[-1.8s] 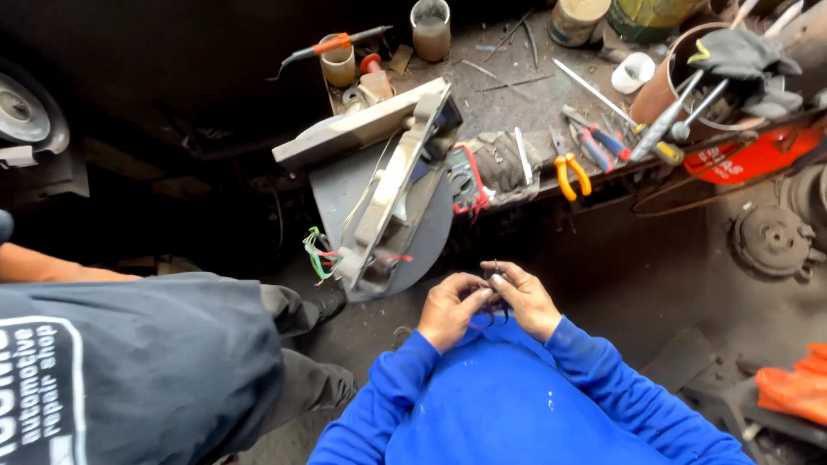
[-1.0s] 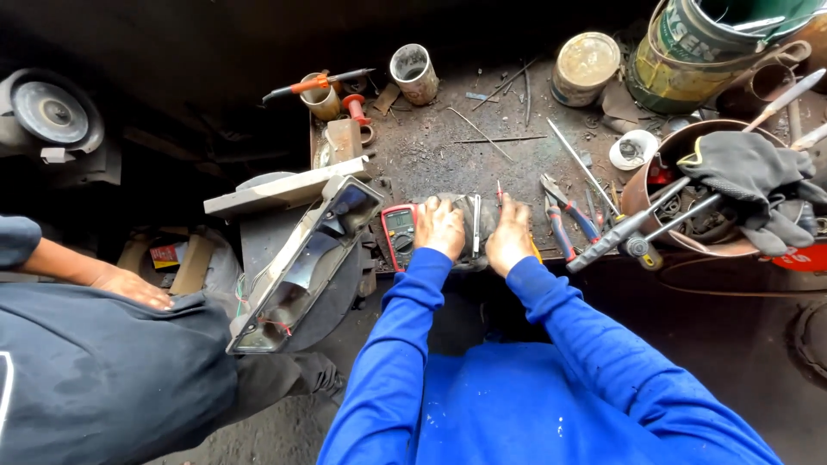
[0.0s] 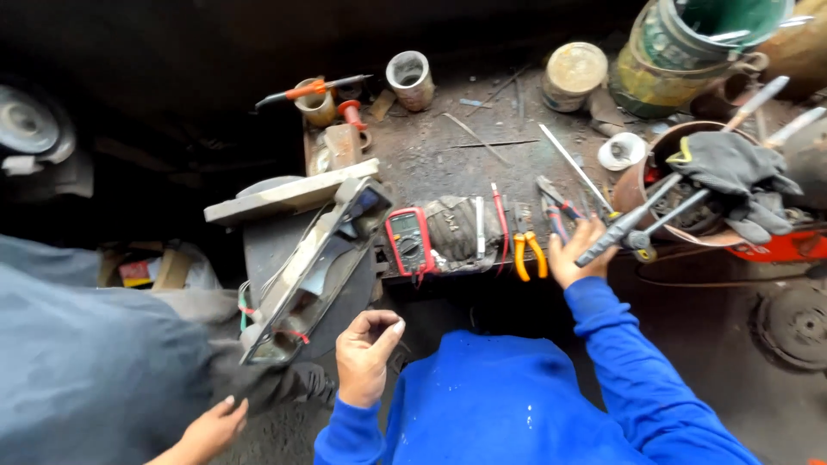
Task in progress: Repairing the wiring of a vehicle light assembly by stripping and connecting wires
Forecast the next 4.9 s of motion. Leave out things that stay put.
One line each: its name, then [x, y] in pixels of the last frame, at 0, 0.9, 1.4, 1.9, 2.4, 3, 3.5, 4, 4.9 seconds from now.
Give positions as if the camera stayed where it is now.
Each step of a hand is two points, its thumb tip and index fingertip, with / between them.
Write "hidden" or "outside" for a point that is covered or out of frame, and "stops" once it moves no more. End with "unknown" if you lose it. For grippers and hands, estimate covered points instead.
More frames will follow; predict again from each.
red and blue-grey handled cutting pliers: [557, 209] [534, 284] [401, 353] [390, 366] [403, 355] [401, 364] [368, 390] [367, 389] [377, 386]
tiny metal contact terminal: hidden [335, 339] [331, 363] [321, 384] [312, 386] [296, 398] [296, 405] [295, 404] [304, 385]
left hand: [400, 323]/[397, 321] [334, 343]/[335, 334] [318, 363]/[327, 362] [310, 386]/[314, 380] [302, 383]/[304, 379] [284, 400]/[290, 392] [292, 407]/[290, 401] [292, 406]/[291, 402] [292, 387]/[299, 381]
right hand: [555, 238]/[582, 220] [528, 315]/[526, 307] [417, 375]/[410, 364] [410, 385]/[397, 377] [415, 390]/[398, 341] [418, 422]/[399, 386] [407, 413]/[380, 408] [395, 412]/[378, 404] [419, 415]/[376, 400]

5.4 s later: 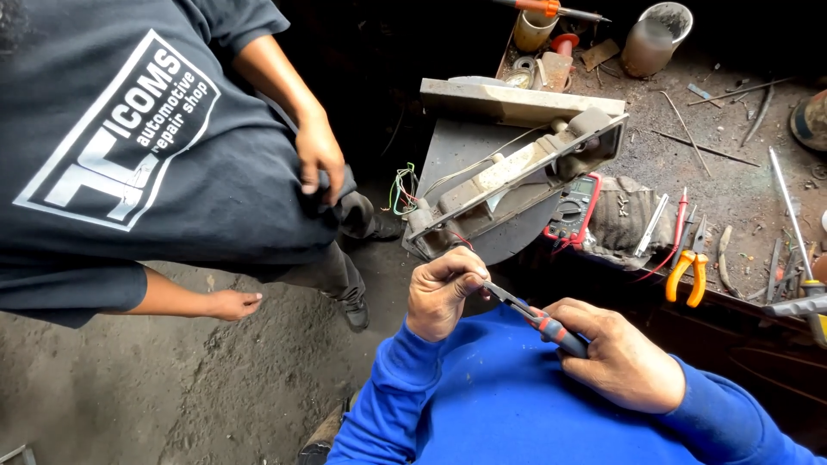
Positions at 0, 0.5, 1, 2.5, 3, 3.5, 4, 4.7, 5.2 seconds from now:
red and blue-grey handled cutting pliers: [535, 318] [531, 302] [527, 297] [529, 305] [531, 297] [531, 296] [531, 297] [533, 300] [527, 313]
right hand: [568, 358]/[533, 326] [562, 336]/[551, 324] [565, 336]/[545, 312] [551, 337]/[537, 321] [559, 332]/[544, 312] [567, 328]/[551, 309] [568, 327]/[550, 309] [556, 323]/[552, 306] [560, 354]/[533, 324]

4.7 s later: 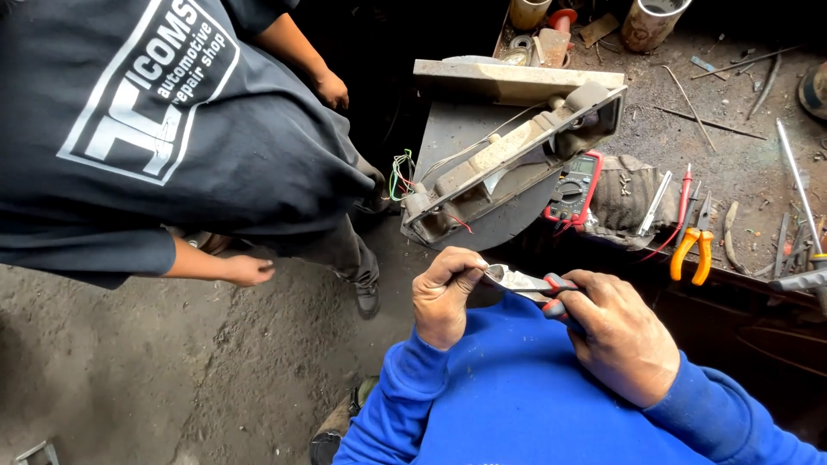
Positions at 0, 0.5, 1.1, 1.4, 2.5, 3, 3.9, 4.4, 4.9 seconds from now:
red and blue-grey handled cutting pliers: [534, 288] [528, 301] [520, 307] [520, 306] [574, 291] [596, 292] [680, 344] [626, 401] [641, 425]
tiny metal contact terminal: [486, 269] [481, 270] [474, 276] [474, 275] [515, 276] [528, 276] [580, 314] [546, 353] hidden
left hand: [482, 268]/[483, 269] [478, 269]/[481, 272] [467, 274]/[472, 276] [468, 277]/[471, 277] [505, 278]/[509, 275] [522, 265]/[528, 273] [582, 303]/[588, 320] [546, 341]/[555, 366] [535, 408]/[536, 408]
right hand: [558, 311]/[554, 294] [564, 342]/[535, 312] [556, 352]/[529, 342] [557, 351]/[523, 335] [591, 322]/[571, 294] [611, 330]/[593, 306] [670, 371]/[651, 353] [639, 413]/[614, 397] [608, 425]/[607, 409]

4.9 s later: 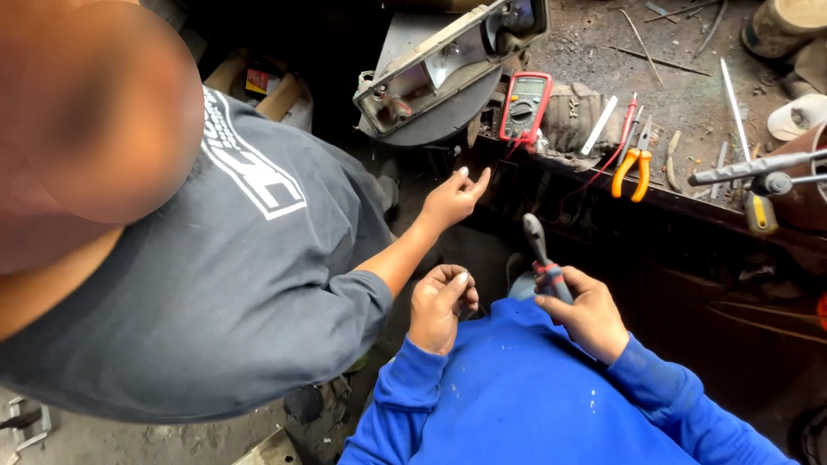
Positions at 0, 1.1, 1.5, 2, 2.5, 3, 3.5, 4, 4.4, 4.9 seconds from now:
red and blue-grey handled cutting pliers: [545, 262] [570, 157] [604, 138] [606, 131] [608, 133] stops
left hand: [466, 275]/[467, 276] [525, 312]/[527, 317] [504, 297]/[509, 307] [485, 281]/[489, 297] [493, 270]/[498, 276] [495, 260]/[501, 269] [533, 232]/[540, 248] [567, 226]/[569, 236] [528, 208]/[533, 222] [482, 223]/[492, 239]
right hand: [532, 295]/[533, 283] [550, 180]/[570, 159] [582, 163]/[604, 145] [580, 155]/[614, 132] [576, 171]/[608, 139] [584, 166]/[616, 132] [560, 240]/[538, 219] [577, 227]/[571, 230] [529, 201]/[524, 209] [498, 163]/[491, 164]

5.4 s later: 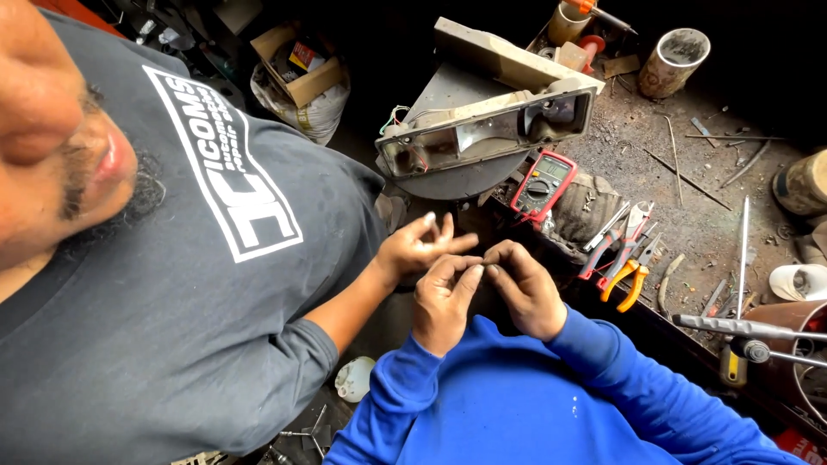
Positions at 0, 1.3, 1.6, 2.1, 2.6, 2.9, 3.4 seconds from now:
left hand: [477, 265]/[479, 260] [519, 313]/[516, 335] [520, 335]/[521, 337] [532, 351]/[539, 375] [535, 334]/[537, 354] [510, 315]/[513, 335] [421, 204]/[405, 166]
right hand: [492, 268]/[487, 265] [572, 347]/[571, 341] [576, 357]/[574, 350] [562, 374]/[554, 365] [542, 360]/[539, 352] [513, 339]/[510, 338] [470, 322]/[472, 319]

